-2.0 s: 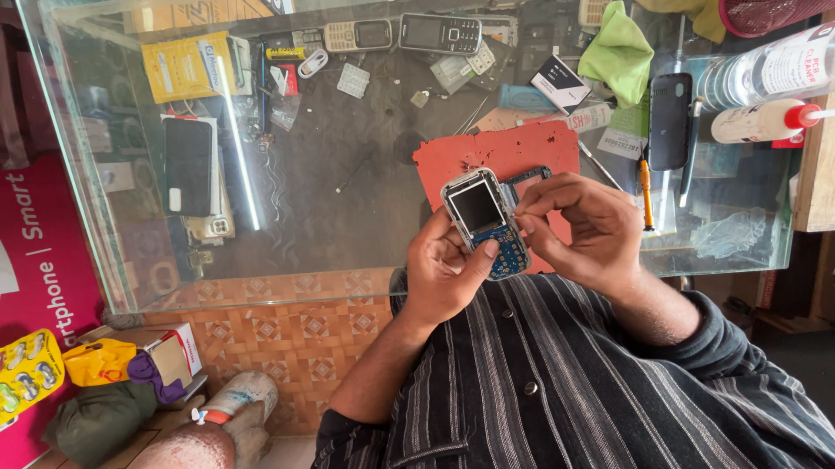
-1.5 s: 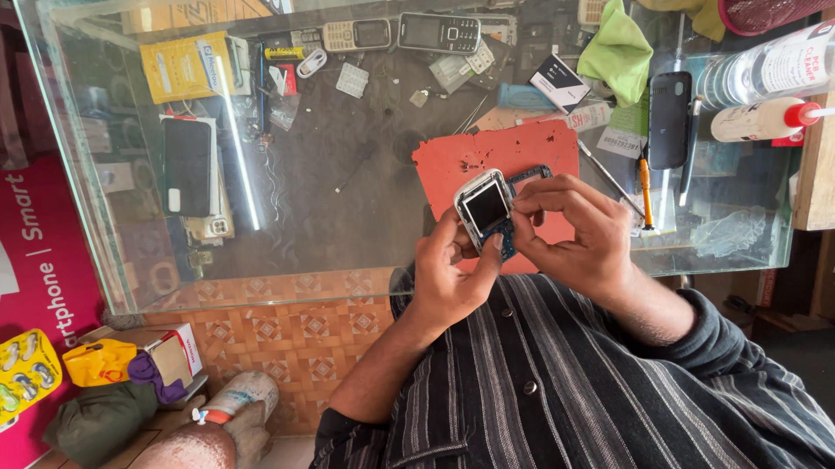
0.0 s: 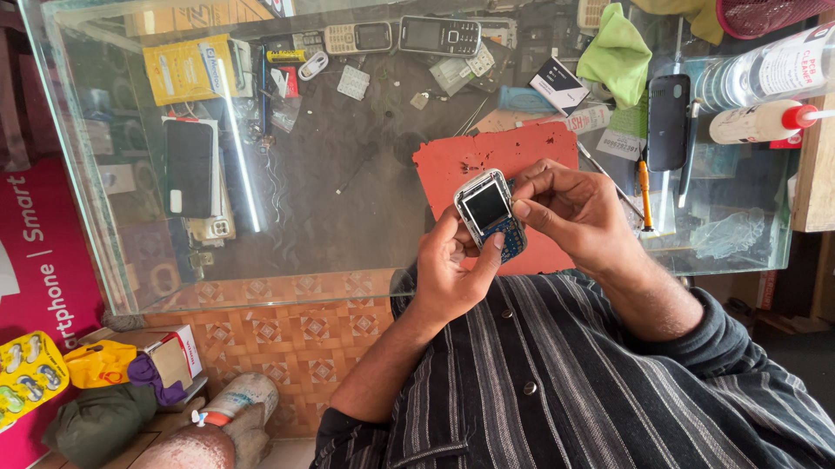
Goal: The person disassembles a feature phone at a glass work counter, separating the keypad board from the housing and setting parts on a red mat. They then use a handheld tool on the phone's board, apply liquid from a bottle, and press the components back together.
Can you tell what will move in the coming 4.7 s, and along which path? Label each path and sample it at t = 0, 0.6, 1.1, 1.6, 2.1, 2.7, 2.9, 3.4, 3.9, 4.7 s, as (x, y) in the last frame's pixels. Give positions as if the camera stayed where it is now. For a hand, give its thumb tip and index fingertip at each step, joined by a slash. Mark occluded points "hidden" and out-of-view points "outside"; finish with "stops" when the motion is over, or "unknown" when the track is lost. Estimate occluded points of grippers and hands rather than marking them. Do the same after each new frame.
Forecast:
white feature phone body: (489, 216) (492, 215) (483, 215) (483, 220) (479, 218) (391, 199) (393, 200) (431, 199) (450, 206) (504, 191)
white keypad dome sheet: (631, 214) (631, 214) (631, 214) (631, 214) (631, 214) (631, 214) (631, 214) (631, 214) (628, 216) (550, 191)
orange screwdriver: (643, 186) (643, 186) (643, 186) (643, 186) (643, 186) (643, 186) (643, 186) (628, 172) (651, 154) (651, 154)
left hand: (501, 238)/(490, 198) (504, 237)/(491, 196) (490, 233)/(483, 190) (489, 238)/(487, 197) (486, 233)/(482, 195) (395, 211)/(391, 174) (394, 212)/(397, 176) (427, 205)/(433, 171) (445, 211)/(452, 181) (512, 220)/(483, 157)
right hand: (519, 208)/(516, 205) (523, 199)/(518, 202) (513, 209)/(506, 194) (519, 210)/(513, 199) (510, 206)/(507, 197) (639, 179)/(640, 171) (653, 208)/(647, 202) (622, 212)/(632, 194) (624, 221)/(631, 205) (541, 214)/(546, 216)

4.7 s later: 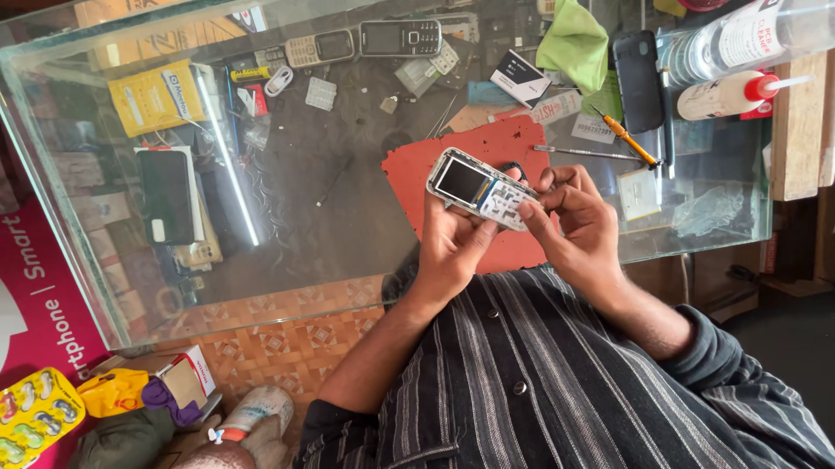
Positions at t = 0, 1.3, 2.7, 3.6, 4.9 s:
white feature phone body: (483, 190) (486, 192) (472, 196) (444, 208) (425, 196)
white keypad dome sheet: (506, 203) (506, 202) (496, 211) (466, 234) hidden
black and white phone battery: (521, 78) (521, 78) (521, 78) (521, 78) (461, 214)
left hand: (493, 220)/(457, 159) (496, 214)/(468, 167) (480, 212)/(463, 171) (455, 208)/(436, 180) (404, 170)/(445, 155)
right hand: (523, 210)/(528, 211) (519, 206)/(528, 215) (506, 210)/(513, 198) (493, 229)/(488, 222) (485, 209)/(484, 171)

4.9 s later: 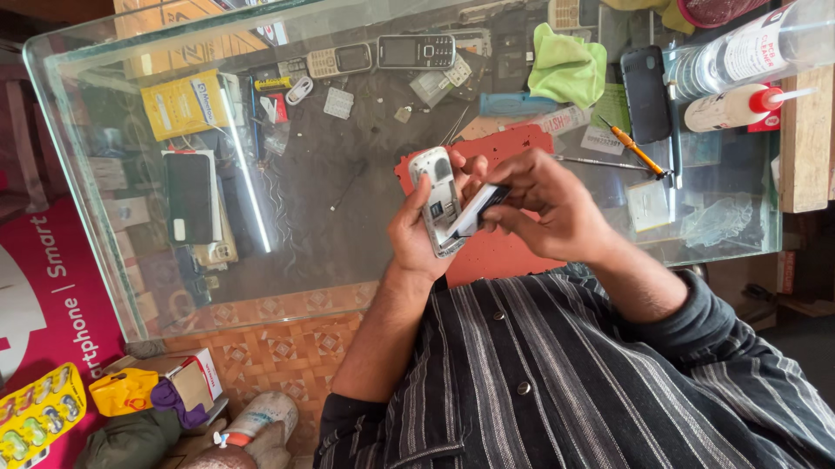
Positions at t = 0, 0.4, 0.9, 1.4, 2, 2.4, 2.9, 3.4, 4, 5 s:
white feature phone body: (437, 201) (451, 204) (457, 199) (485, 193) (493, 181) (496, 174) (488, 193) (483, 200) (488, 189) (497, 177)
white keypad dome sheet: hidden hidden hidden (491, 219) (498, 207) (502, 199) (496, 216) (492, 222) (496, 215) (503, 202)
left hand: (418, 175)/(458, 162) (432, 172)/(473, 172) (436, 175)/(458, 166) (486, 219)/(471, 165) (501, 226)/(479, 158) (505, 223)/(498, 163) (483, 178)/(463, 146) (482, 171)/(457, 157) (458, 187)/(473, 158) (505, 216)/(501, 174)
right hand: (495, 213)/(495, 177) (476, 219)/(460, 195) (467, 250)/(459, 198) (506, 214)/(483, 197) (513, 199)/(493, 185) (516, 191)/(495, 180) (507, 204)/(489, 199) (503, 210)/(487, 209) (507, 203)/(487, 193) (520, 195)/(498, 178)

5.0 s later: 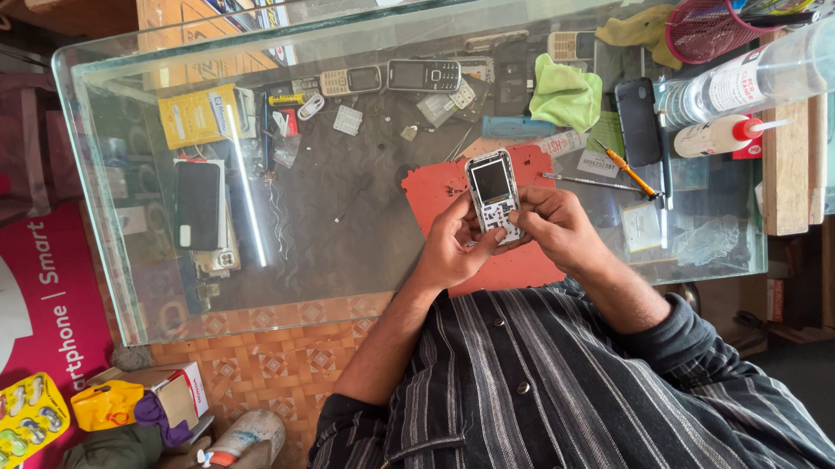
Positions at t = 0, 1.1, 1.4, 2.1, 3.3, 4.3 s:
white feature phone body: (494, 197) (495, 199) (494, 198) (494, 195) (499, 237) (497, 233)
white keypad dome sheet: (500, 220) (501, 221) (499, 220) (499, 219) hidden (479, 243)
squeeze bottle with red cap: (715, 135) (715, 135) (715, 135) (715, 135) (715, 135) (578, 250)
left hand: (502, 234)/(499, 194) (502, 235)/(498, 196) (502, 234)/(498, 195) (502, 231)/(498, 191) (491, 237)/(499, 212) (501, 252)/(493, 220)
right hand: (516, 214)/(495, 198) (515, 216)/(495, 201) (515, 215)/(494, 198) (514, 212)/(493, 195) (701, 166)/(767, 148) (561, 267)/(566, 232)

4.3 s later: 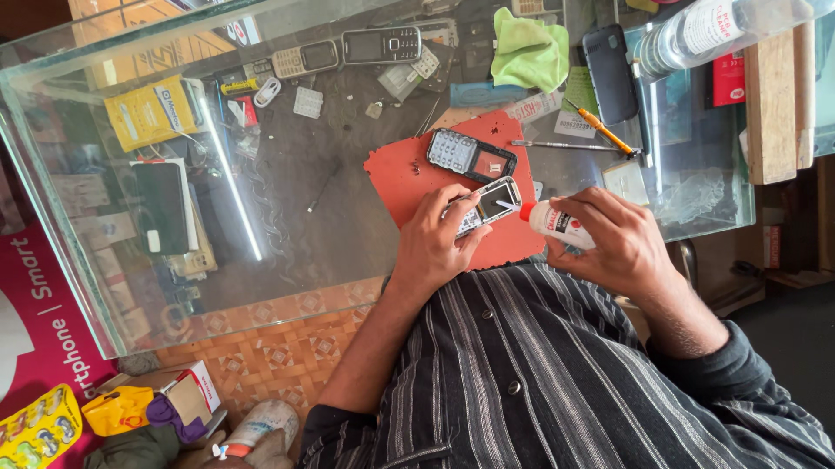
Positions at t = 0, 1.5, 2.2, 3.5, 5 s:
white feature phone body: (481, 208) (490, 210) (482, 207) (473, 188) (478, 180)
white keypad dome sheet: (463, 220) (472, 223) (465, 211) (459, 196) (458, 189)
squeeze bottle with red cap: (565, 224) (684, 71) stops
green cleaning cloth: (530, 52) (530, 52) (543, 198) (498, 179) (491, 182)
left hand: (488, 227)/(475, 195) (498, 237)/(480, 196) (496, 228)/(481, 204) (485, 208)/(473, 187) (486, 202)/(471, 182)
right hand: (552, 238)/(554, 201) (558, 93)/(571, 87) (518, 210)/(517, 195) (502, 204)/(489, 183) (501, 204)/(489, 183)

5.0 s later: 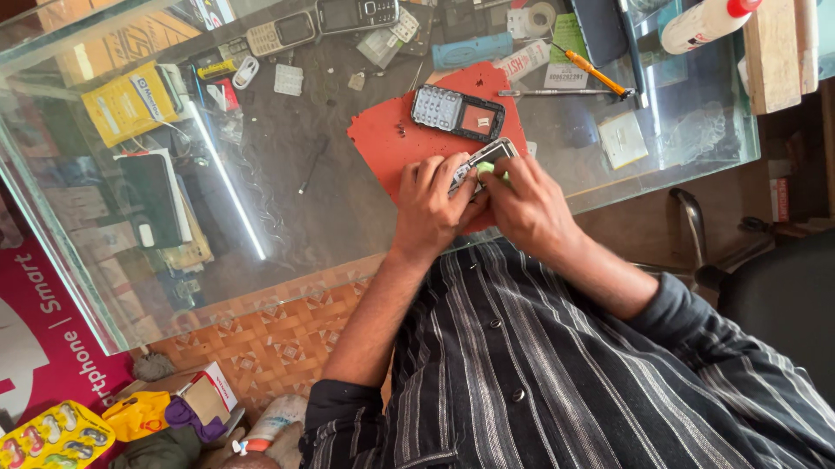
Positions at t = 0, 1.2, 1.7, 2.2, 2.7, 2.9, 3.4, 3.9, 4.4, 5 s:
white feature phone body: (479, 167) (478, 179) (479, 195) (465, 188) (456, 191) (461, 192) (467, 195) (464, 195) (465, 235) (487, 217)
white keypad dome sheet: (458, 179) (458, 189) hidden hidden hidden hidden hidden (468, 218) (482, 251) (508, 222)
green cleaning cloth: (492, 172) (492, 190) (635, 150) (542, 85) stops
left hand: (488, 189)/(472, 169) (483, 201)/(469, 180) (486, 215)/(469, 187) (466, 204)/(459, 181) (430, 187)/(469, 189) (436, 190)/(472, 191) (442, 192)/(476, 198) (428, 210)/(448, 186) (444, 251)/(428, 221) (439, 232)/(401, 213)
right hand: (504, 191)/(491, 170) (496, 210)/(486, 188) (649, 126)/(649, 118) (536, 150)/(539, 107) (464, 248)/(469, 171) (466, 249)/(474, 178) (468, 247)/(483, 178) (470, 233)/(473, 181) (482, 238)/(468, 213) (556, 196)/(555, 165)

